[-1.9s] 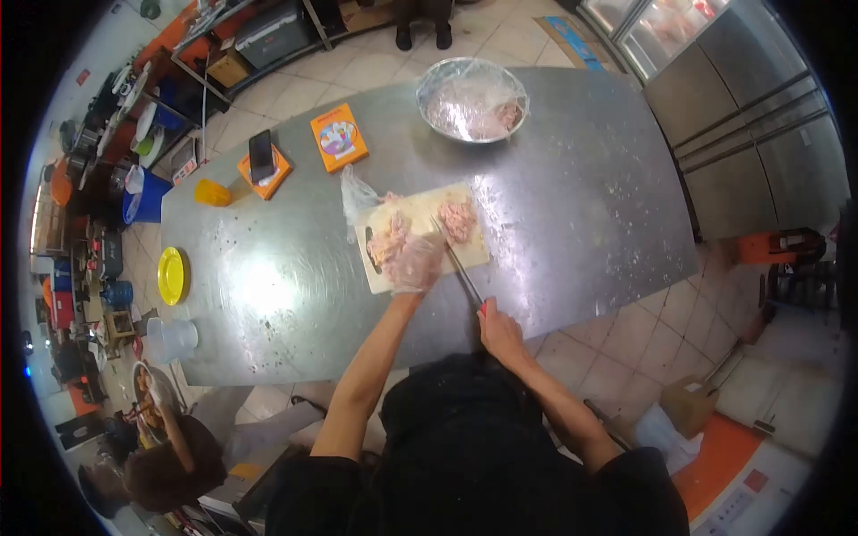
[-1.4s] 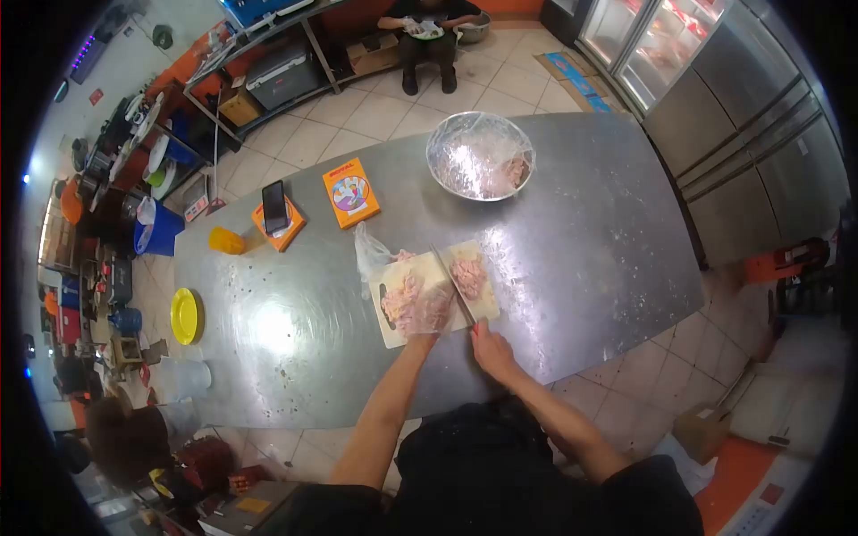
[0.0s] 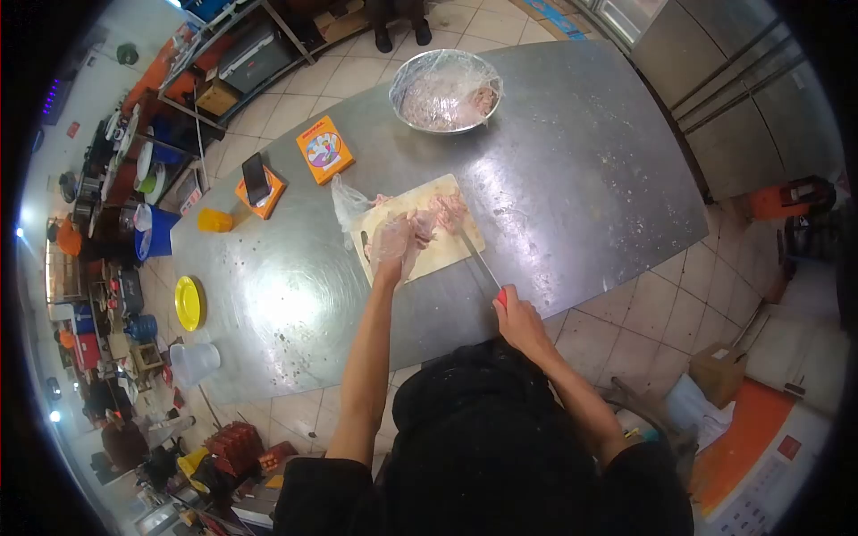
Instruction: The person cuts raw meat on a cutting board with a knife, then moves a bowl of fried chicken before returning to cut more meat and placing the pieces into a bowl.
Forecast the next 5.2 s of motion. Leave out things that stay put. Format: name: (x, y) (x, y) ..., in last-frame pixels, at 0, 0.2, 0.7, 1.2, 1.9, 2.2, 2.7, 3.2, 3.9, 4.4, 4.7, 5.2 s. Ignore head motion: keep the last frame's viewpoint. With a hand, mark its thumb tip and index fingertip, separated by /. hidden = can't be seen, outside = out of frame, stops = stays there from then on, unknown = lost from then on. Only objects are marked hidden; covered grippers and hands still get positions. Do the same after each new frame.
long knife with red handle: (480, 263) (472, 266) (463, 259) (445, 258) (468, 263) (467, 262) (434, 238) (472, 241) (462, 252) (446, 262) (430, 236) (467, 250)
strip of raw meat: (418, 228) (421, 240) (413, 244) (414, 240) (418, 241) (412, 250) (419, 246) (416, 239) (420, 247) (420, 249) (419, 251) (426, 240)
left hand: (411, 213)/(420, 223) (427, 239)/(416, 234) (388, 246)/(385, 250) (422, 235)/(427, 224) (431, 229)/(407, 227) (420, 225)/(408, 224) (428, 231)/(415, 236) (432, 222)/(423, 233) (415, 246)/(408, 235) (429, 239)/(424, 236) (426, 242)/(425, 234) (429, 233)/(428, 220)
right hand: (496, 299)/(505, 292) (491, 301)/(501, 293) (484, 296)/(494, 290) (460, 292)/(471, 288) (490, 300)/(501, 295) (489, 302)/(500, 295) (454, 267)/(459, 265) (487, 286)/(496, 277) (484, 287)/(494, 281) (461, 299)/(472, 293) (443, 268)/(453, 264) (486, 294)/(497, 286)

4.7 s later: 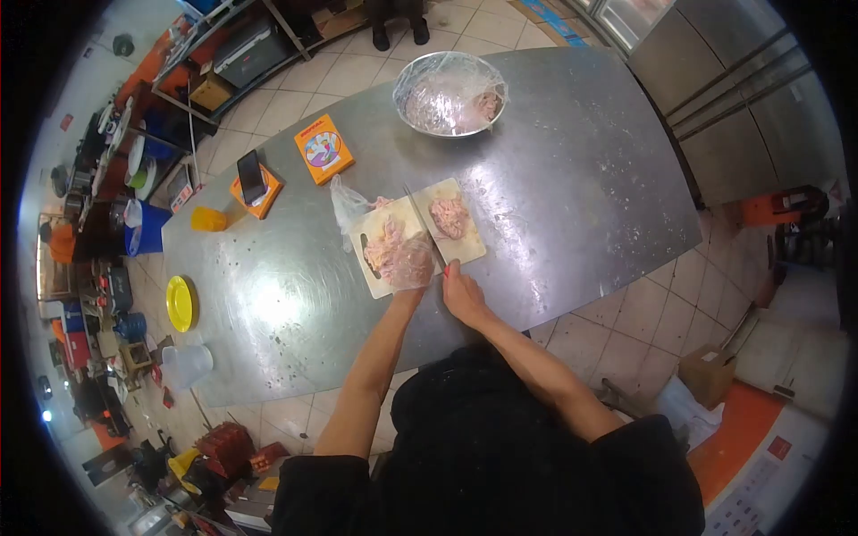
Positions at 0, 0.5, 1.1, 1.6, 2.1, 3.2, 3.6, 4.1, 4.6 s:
long knife with red handle: (432, 240) (470, 256) (471, 254) (476, 254) (459, 271) (464, 259) (454, 269) (432, 226) (472, 277)
strip of raw meat: (420, 255) (427, 244) (397, 254) (395, 256) (425, 258) (420, 247) (420, 252) (416, 249) (416, 244)
left hand: (427, 246)/(426, 238) (431, 237)/(429, 224) (417, 247)/(405, 221) (389, 220)/(394, 226) (433, 260)/(431, 255) (415, 238)/(402, 229) (433, 238)/(425, 236) (425, 241)/(429, 233) (426, 235)/(423, 228)
right hand: (444, 273)/(454, 268) (489, 299)/(499, 291) (494, 288)/(503, 283) (494, 295)/(502, 286) (482, 304)/(492, 297) (485, 295)/(496, 289) (474, 305)/(484, 299) (447, 259)/(455, 256) (496, 314)/(505, 309)

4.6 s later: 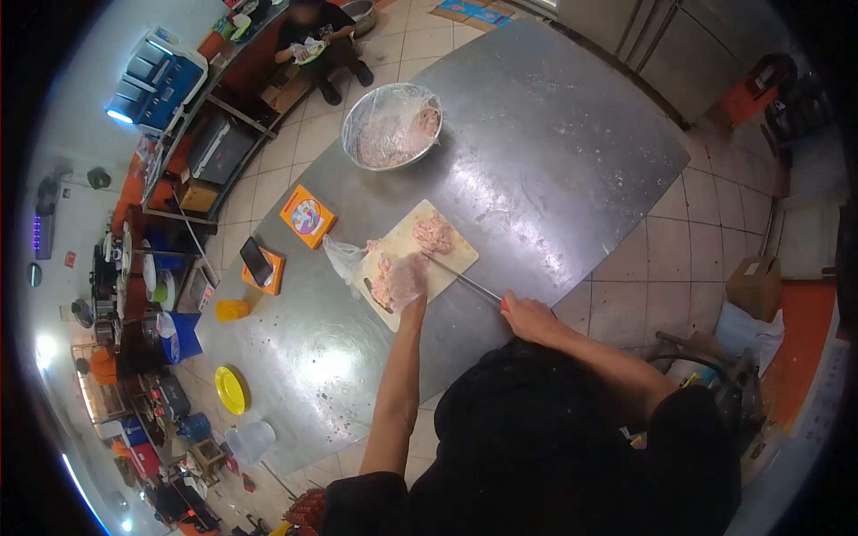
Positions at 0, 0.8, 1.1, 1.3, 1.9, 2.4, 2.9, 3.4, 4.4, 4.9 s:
long knife with red handle: (469, 283) (454, 258) (454, 279) (457, 270) (450, 275) (428, 264) (468, 278) (454, 268) (427, 262) (463, 275)
strip of raw meat: (413, 271) (413, 271) (418, 276) (425, 263) (419, 272) (418, 278) (417, 270) (416, 271) (413, 280) (399, 293)
left hand: (418, 260)/(414, 254) (413, 268)/(417, 267) (414, 277)/(400, 262) (402, 273)/(390, 255) (428, 264)/(425, 257) (421, 269)/(418, 263) (406, 272)/(404, 269) (414, 280)/(402, 262) (415, 274)/(414, 264) (407, 294)/(399, 276)
right hand: (503, 309)/(511, 302) (486, 291)/(496, 282) (485, 305)/(494, 295) (489, 296)/(498, 289) (479, 299)/(486, 291) (458, 284)/(463, 278) (499, 304)/(508, 296) (485, 295)/(494, 287) (451, 282)/(458, 276) (491, 302)/(499, 293)

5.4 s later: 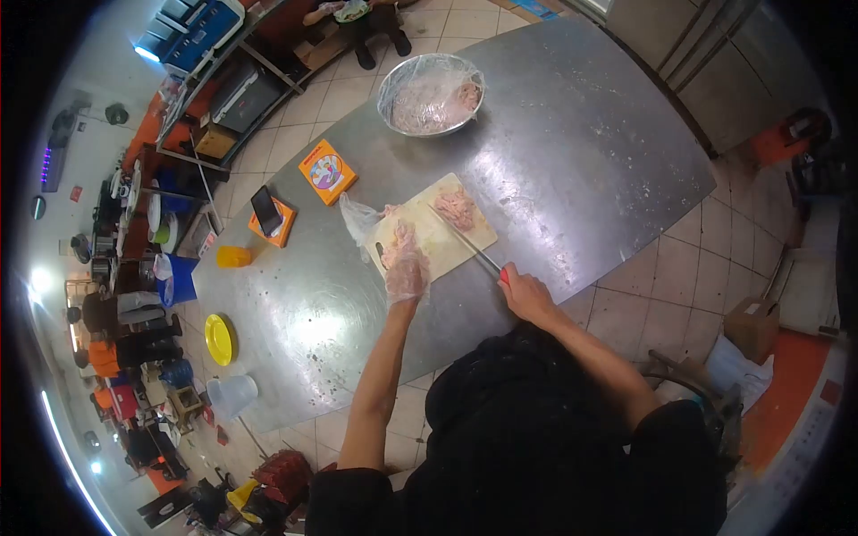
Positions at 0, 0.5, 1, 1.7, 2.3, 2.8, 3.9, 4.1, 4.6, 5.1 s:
long knife with red handle: (473, 248) (473, 247) (480, 251) (450, 237) (478, 258) (442, 226) (450, 255) (451, 254) (428, 236) (461, 251)
strip of raw meat: (406, 255) (429, 241) (437, 236) (430, 244) (439, 254) (429, 264) (420, 253) (421, 249) (420, 250) (427, 244)
left hand: (420, 249)/(411, 222) (432, 232)/(435, 223) (415, 242)/(404, 237) (438, 234)/(435, 224) (431, 250)/(430, 249) (432, 254)/(426, 262) (425, 240)/(422, 228) (424, 235)/(419, 224) (424, 231)/(418, 220) (417, 239)/(413, 230)
right hand: (502, 280)/(511, 274) (501, 286)/(510, 278) (505, 282)/(514, 276) (471, 265)/(479, 260) (508, 291)/(517, 283) (465, 248)/(474, 243) (479, 285)/(487, 274) (474, 284)/(483, 274) (453, 262)/(460, 254) (492, 283)/(501, 274)

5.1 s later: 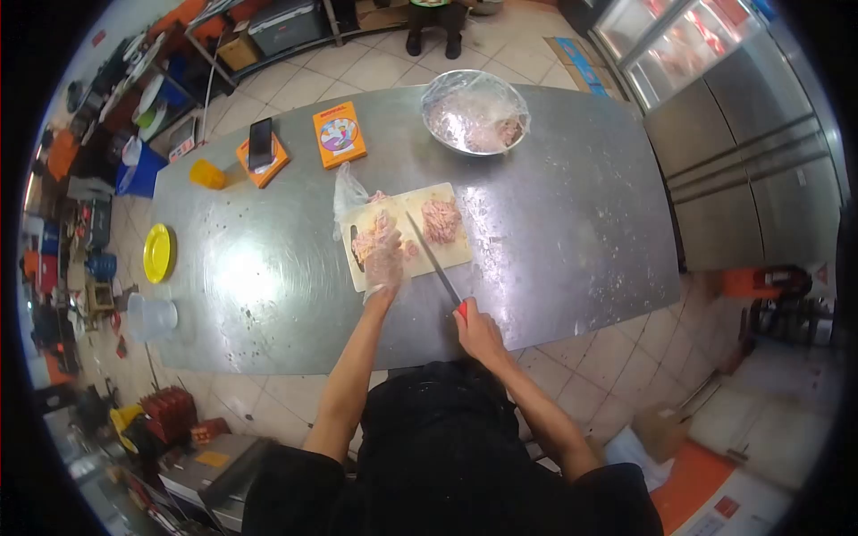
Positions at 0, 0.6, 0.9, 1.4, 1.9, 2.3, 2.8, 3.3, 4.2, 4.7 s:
long knife with red handle: (440, 271) (447, 261) (465, 279) (497, 260) (511, 237) (517, 242) (525, 243) (537, 242) (565, 242) (570, 237)
pile of sliced raw meat: (441, 218) (441, 218) (441, 218) (441, 218) (435, 220) (429, 227) (428, 224) (411, 216) (500, 127) (518, 127)
small raw meat scrap: (379, 197) (390, 193) (395, 190) (406, 186) hidden hidden hidden hidden hidden hidden
left hand: (401, 240)/(400, 230) (371, 191)/(371, 190) (374, 185)/(373, 184) (404, 186)/(411, 184) (459, 213)/(451, 194) (447, 215)/(443, 205) (447, 209)/(443, 202) (423, 194)/(425, 203) (515, 114)/(506, 120) (504, 72)/(513, 94)
right hand: (458, 311)/(468, 306) (464, 301)/(474, 293) (476, 318)/(485, 314) (502, 299)/(509, 294) (522, 275)/(527, 267) (530, 277)/(534, 270) (537, 280)/(542, 272) (545, 281)/(548, 282) (571, 278)/(573, 277) (573, 274)/(575, 272)

